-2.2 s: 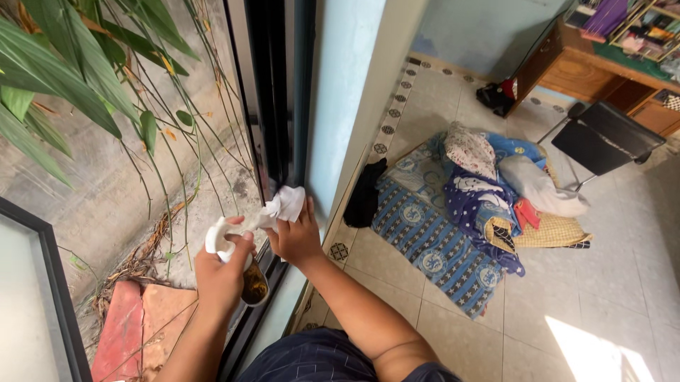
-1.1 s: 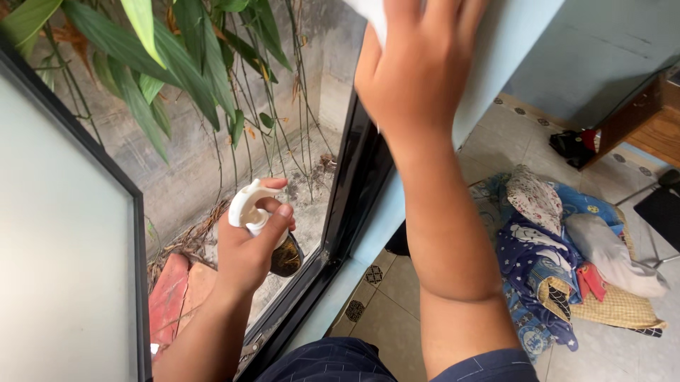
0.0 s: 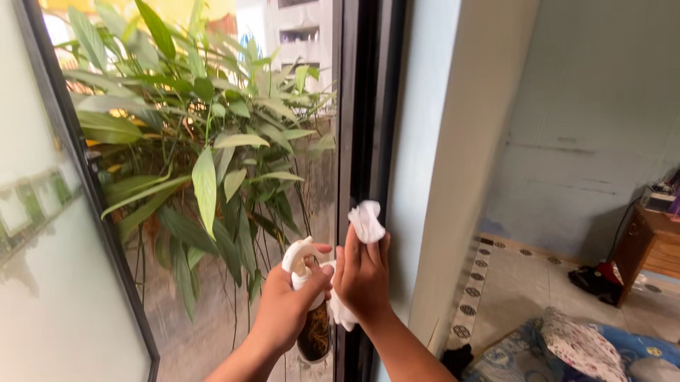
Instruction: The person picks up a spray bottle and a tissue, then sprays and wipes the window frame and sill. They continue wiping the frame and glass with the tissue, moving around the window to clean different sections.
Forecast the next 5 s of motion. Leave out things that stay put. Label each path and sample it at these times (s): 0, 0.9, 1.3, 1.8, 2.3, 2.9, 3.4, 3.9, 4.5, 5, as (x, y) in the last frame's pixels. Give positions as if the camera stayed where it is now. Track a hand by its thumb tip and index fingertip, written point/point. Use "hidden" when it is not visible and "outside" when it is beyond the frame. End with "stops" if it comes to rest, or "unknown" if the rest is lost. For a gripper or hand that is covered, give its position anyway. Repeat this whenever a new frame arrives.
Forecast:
black and gold spray bottle with white trigger: (310, 308) (300, 124) (226, 63) (254, 206) (277, 317) outside outside outside outside outside
crumpled white tissue: (359, 242) outside outside (331, 77) (331, 276) (295, 359) outside outside outside outside
left hand: (329, 269)/(331, 253) (329, 51)/(328, 41) outside (262, 161)/(260, 140) (297, 299)/(287, 278) outside/(263, 364) outside outside outside outside
right hand: (341, 251)/(357, 223) outside outside outside (331, 274)/(330, 262) (312, 326)/(302, 318) outside outside outside outside

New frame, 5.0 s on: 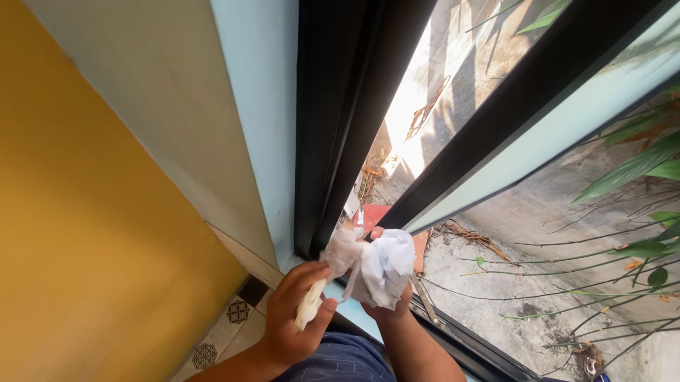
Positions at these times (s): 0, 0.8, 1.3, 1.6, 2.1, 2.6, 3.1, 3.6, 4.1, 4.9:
black and gold spray bottle with white trigger: (309, 306) (318, 313) (325, 318) (323, 312) (320, 295) (323, 299) (323, 303) (333, 320) (331, 300) (291, 296)
crumpled white tissue: (374, 263) (355, 288) (354, 280) (356, 279) (376, 281) (351, 307) (375, 302) (360, 271) (361, 317) (383, 275)
left hand: (334, 299)/(327, 270) (339, 306)/(332, 279) (339, 302)/(339, 274) (328, 288)/(329, 265) (334, 280)/(332, 262) (348, 298)/(348, 276) (345, 291)/(343, 275) (342, 294)/(343, 275) (352, 304)/(352, 283) (321, 286)/(301, 280)
right hand: (403, 267)/(372, 233) (349, 282)/(364, 264) (364, 283)/(384, 271) (405, 258)/(419, 241) (434, 302)/(455, 290) (363, 293)/(369, 279) (400, 296)/(427, 274) (355, 301)/(365, 283) (360, 341)/(350, 295) (388, 275)/(382, 261)

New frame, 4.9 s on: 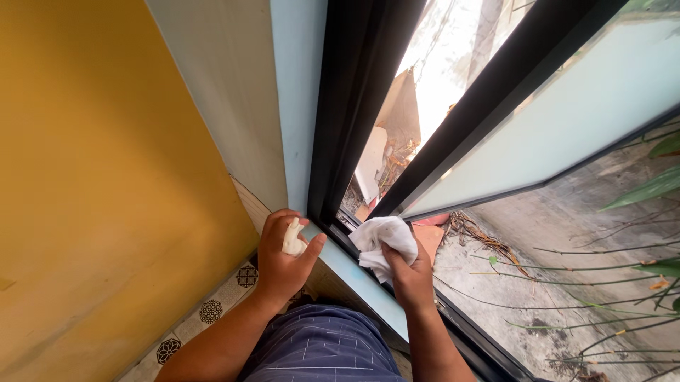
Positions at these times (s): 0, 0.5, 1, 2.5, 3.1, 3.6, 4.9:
black and gold spray bottle with white trigger: (293, 241) (278, 242) (284, 199) (278, 230) (313, 182) (331, 102) (283, 187)
crumpled white tissue: (382, 244) (374, 248) (374, 245) (352, 144) outside outside (339, 144)
left hand: (322, 237)/(305, 229) (306, 221)/(288, 222) (311, 166)/(291, 171) (296, 224)/(291, 220) (337, 173)/(330, 160) (367, 84)/(365, 69) (304, 177)/(298, 181)
right hand: (387, 244)/(384, 231) (379, 249)/(376, 234) (377, 248)/(374, 235) (336, 153)/(350, 131) (377, 0)/outside unknown

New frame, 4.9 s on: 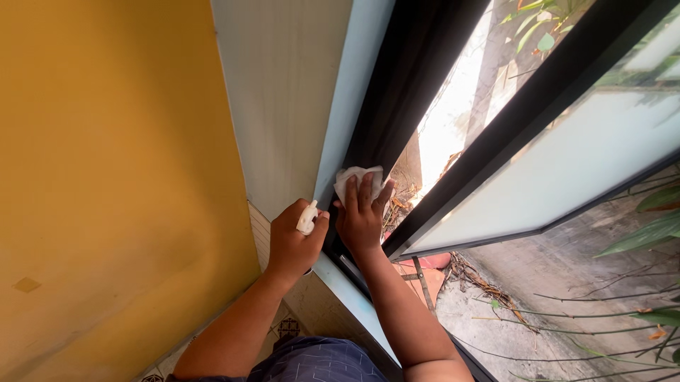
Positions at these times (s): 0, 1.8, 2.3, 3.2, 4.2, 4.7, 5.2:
black and gold spray bottle with white trigger: (307, 222) (312, 187) (309, 216) (349, 276) (330, 276) (322, 251) (338, 157)
crumpled white tissue: (357, 184) hidden (358, 181) (372, 282) (365, 224) (390, 141) (366, 176)
left hand: (327, 213)/(321, 216) (343, 178)/(337, 156) (333, 213)/(328, 195) (365, 272)/(363, 263) (347, 274)/(342, 258) (347, 244)/(341, 226) (368, 126)/(362, 106)
right hand: (336, 199)/(353, 178) outside (338, 188)/(351, 169) (357, 294)/(360, 273) (358, 222)/(370, 210) (379, 133)/(407, 113) unknown

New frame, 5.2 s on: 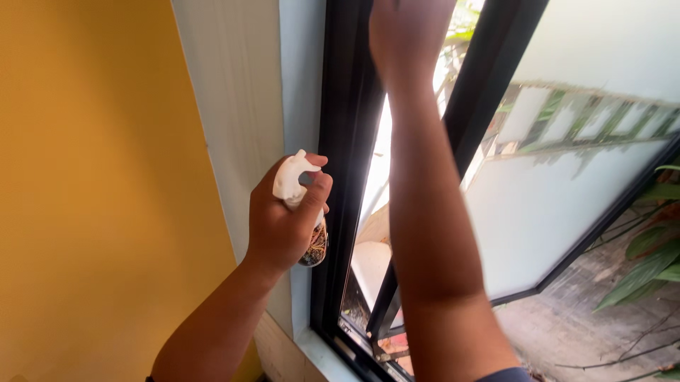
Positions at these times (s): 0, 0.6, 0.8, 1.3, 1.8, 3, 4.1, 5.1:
black and gold spray bottle with white trigger: (306, 212) (313, 273) (304, 265) (294, 155) outside (286, 56) (264, 200) (274, 193)
crumpled white tissue: (347, 231) (336, 261) (336, 265) (359, 86) outside outside (336, 114) (369, 8)
left hand: (326, 185)/(323, 171) (330, 264)/(327, 255) (320, 255)/(318, 243) (303, 115)/(306, 109) outside outside (276, 160)/(284, 156) (284, 155)/(299, 149)

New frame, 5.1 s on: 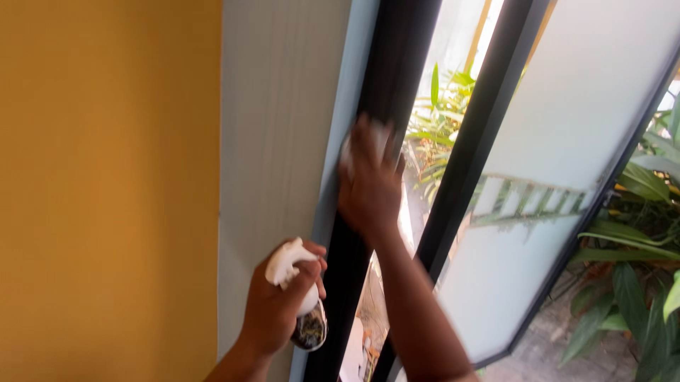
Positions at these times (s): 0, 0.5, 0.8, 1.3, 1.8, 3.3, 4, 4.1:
black and gold spray bottle with white trigger: (303, 297) outside outside outside outside outside outside outside
crumpled white tissue: (363, 145) (337, 365) (360, 333) (380, 239) (437, 373) outside (471, 273) (496, 228)
left hand: (313, 264)/(320, 256) (329, 376)/(333, 368) outside outside/(327, 381) outside/(371, 376) outside/(430, 368) outside/(398, 359) (419, 380)/(401, 354)
right hand: (345, 168)/(359, 132) outside/(328, 367) (354, 347)/(356, 333) (369, 250)/(364, 241) outside/(437, 367) outside (474, 277)/(474, 259) (500, 239)/(497, 220)

